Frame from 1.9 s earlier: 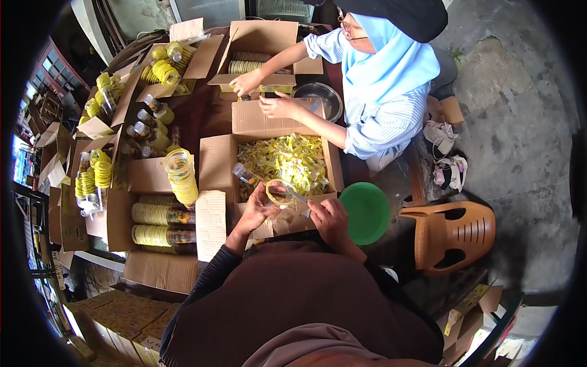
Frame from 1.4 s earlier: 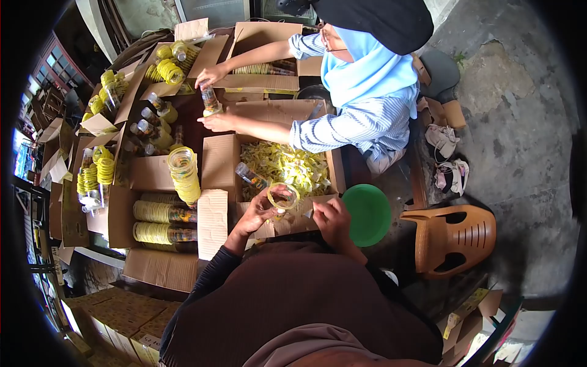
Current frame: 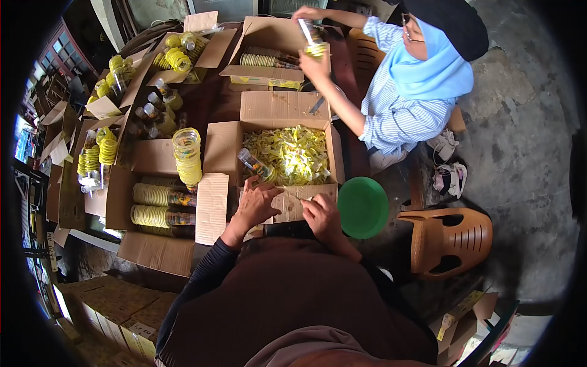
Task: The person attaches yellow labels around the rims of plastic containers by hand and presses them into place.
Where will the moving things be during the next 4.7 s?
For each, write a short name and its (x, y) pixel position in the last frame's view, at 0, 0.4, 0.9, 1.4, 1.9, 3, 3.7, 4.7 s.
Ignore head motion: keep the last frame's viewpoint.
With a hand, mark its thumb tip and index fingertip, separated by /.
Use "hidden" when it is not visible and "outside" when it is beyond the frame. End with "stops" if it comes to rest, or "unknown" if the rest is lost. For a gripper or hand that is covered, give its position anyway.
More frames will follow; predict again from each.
clear plastic cup with yellow rim: (267, 195) (277, 188) (276, 186) (270, 181) (261, 177) (265, 175) (263, 177) (272, 183)
small metal knife: (297, 196) (307, 201) (301, 188) (292, 195) (285, 196) (286, 193) (290, 191) (298, 173)
left hand: (279, 211)/(282, 189) (285, 200)/(279, 178) (284, 201)/(280, 176) (274, 186)/(266, 164) (264, 179)/(271, 160) (264, 177)/(266, 158) (268, 180)/(276, 163) (280, 191)/(269, 167)
right hand: (306, 206)/(305, 202) (312, 203)/(313, 196) (307, 195)/(306, 189) (305, 201)/(303, 195) (297, 209)/(295, 200) (296, 202)/(293, 196) (299, 196)/(299, 190) (301, 180)/(303, 176)

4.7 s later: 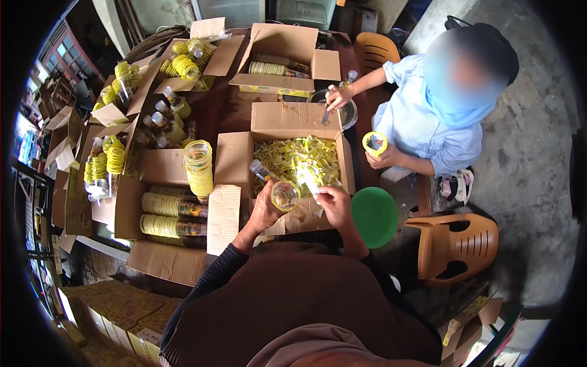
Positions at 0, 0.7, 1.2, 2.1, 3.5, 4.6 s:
clear plastic cup with yellow rim: (284, 195) (183, 132) (196, 151) (198, 145) stops
small metal knife: (312, 186) (309, 189) (316, 197) (319, 198) (331, 182) (321, 192)
printed plastic cup with yellow rim: (260, 171) (260, 171) (260, 171) (264, 177) (313, 185) (297, 190)
left hand: (293, 204)/(282, 181) (204, 136)/(175, 118) (198, 147)/(188, 135) (269, 180)/(274, 169) (274, 187)/(273, 161) (294, 203)/(290, 173)
right hand: (314, 194)/(316, 189) (314, 200)/(315, 196) (320, 207)/(322, 204) (324, 207)/(326, 205) (332, 192)/(334, 189) (330, 202)/(331, 197)

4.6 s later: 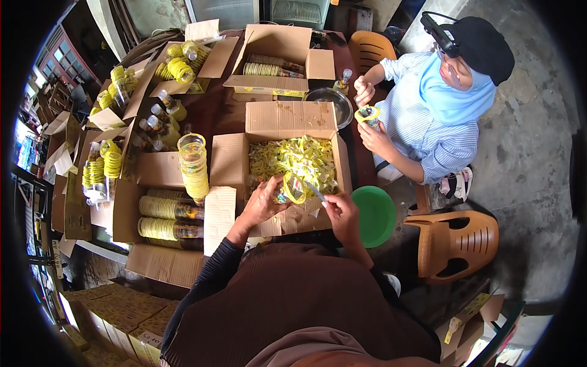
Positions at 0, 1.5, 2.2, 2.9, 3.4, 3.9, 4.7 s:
small metal knife: (316, 192) (305, 201) (309, 194) (312, 198) (302, 200) (307, 190) hidden
printed plastic cup with yellow rim: (291, 190) (288, 195) (291, 190) (286, 191) (285, 193) (276, 187) (284, 202)
left hand: (289, 203)/(284, 173) (283, 211)/(288, 187) (289, 206)/(278, 172) (282, 201)/(282, 174) (284, 203)/(279, 179) (282, 198)/(264, 172) (289, 211)/(281, 185)
right hand: (324, 202)/(325, 196) (313, 209)/(311, 203) (319, 201)/(321, 199) (320, 204)/(316, 198) (311, 208)/(310, 202) (312, 195)/(313, 192) (295, 199)/(302, 193)

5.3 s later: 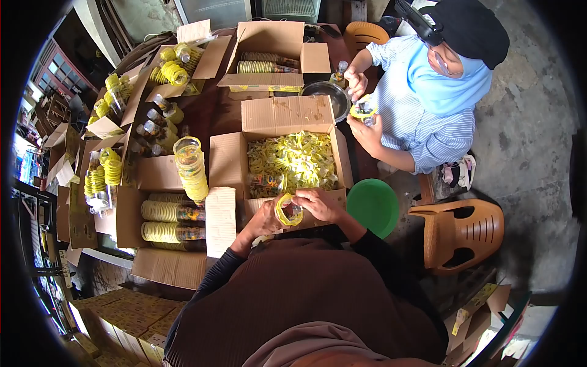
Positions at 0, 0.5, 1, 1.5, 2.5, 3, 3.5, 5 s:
small metal knife: hidden hidden hidden hidden hidden (296, 207) (295, 199) (300, 191)
printed plastic cup with yellow rim: (288, 211) (291, 202) (281, 215) (279, 228) (275, 222) (265, 199) (270, 202) (271, 188)
left hand: (290, 224)/(287, 197) (292, 205)/(284, 190) (288, 241)/(290, 210) (277, 248)/(289, 216) (273, 237)/(283, 204) (276, 215)/(265, 173) (274, 215)/(266, 186) (280, 197)/(273, 178)
right hand: (294, 198)/(300, 200) (300, 178)/(294, 180) (280, 204)/(293, 199) (283, 213)/(297, 214) (293, 203)/(303, 213) (305, 194)/(308, 192) (303, 195)/(305, 192) (313, 191)/(307, 185)

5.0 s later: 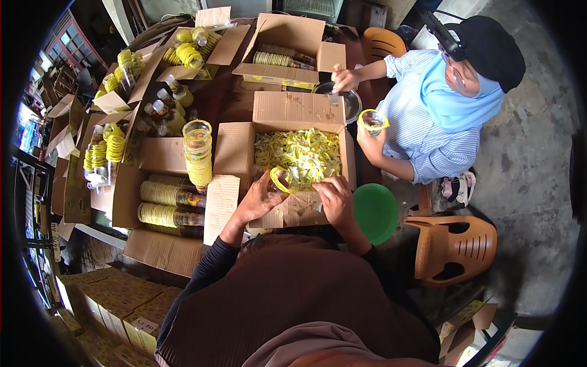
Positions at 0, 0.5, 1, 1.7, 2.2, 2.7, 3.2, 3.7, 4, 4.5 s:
small metal knife: (307, 187) (307, 188) (294, 190) (288, 194) (288, 193) (291, 176) (280, 177) (289, 169) (290, 166) (283, 178)
printed plastic cup with yellow rim: (279, 182) (282, 187) (276, 192) (265, 201) (266, 195) (263, 187) (260, 195) (259, 184) (256, 177) (261, 179)
left hand: (287, 192)/(282, 172) (294, 197)/(277, 171) (279, 201)/(267, 170) (268, 203)/(270, 189) (267, 198)/(265, 181) (260, 192)/(260, 177) (268, 205)/(262, 184) (265, 197)/(256, 174) (266, 188)/(249, 166) (273, 185)/(253, 168)
right hand: (320, 189)/(315, 182) (320, 194)/(316, 188) (308, 195)/(304, 192) (299, 197)/(297, 194) (300, 196)/(297, 193) (294, 187)/(295, 181) (285, 186)/(287, 179) (295, 177)/(295, 159) (295, 178)/(296, 156) (289, 185)/(286, 177)

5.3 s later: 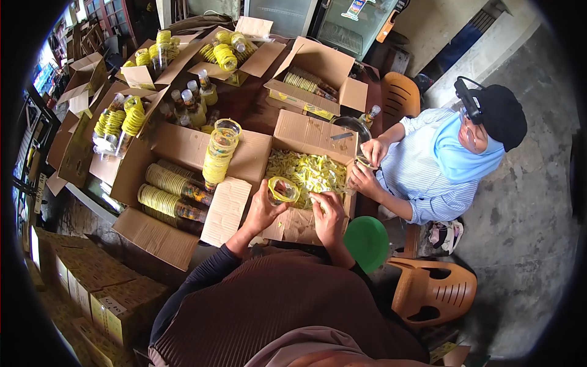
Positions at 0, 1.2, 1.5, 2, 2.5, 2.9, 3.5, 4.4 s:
small metal knife: (310, 196) (299, 198) (298, 192) (301, 202) (297, 199) (298, 200) (298, 203) (301, 198)
printed plastic cup with yellow rim: (282, 192) (283, 195) (280, 191) (284, 195) (277, 200) (279, 198) (279, 206) (282, 200)
left hand: (291, 202)/(271, 178) (286, 207)/(286, 190) (285, 201)/(283, 186) (285, 208)/(281, 181) (281, 206)/(277, 182) (281, 204)/(281, 187) (282, 202)/(286, 190) (285, 207)/(287, 192)
right hand: (315, 200)/(314, 192) (309, 204)/(303, 197) (305, 199)/(305, 192) (311, 206)/(306, 200) (306, 203)/(301, 198) (306, 205)/(303, 200) (305, 205)/(301, 201) (307, 204)/(306, 198)

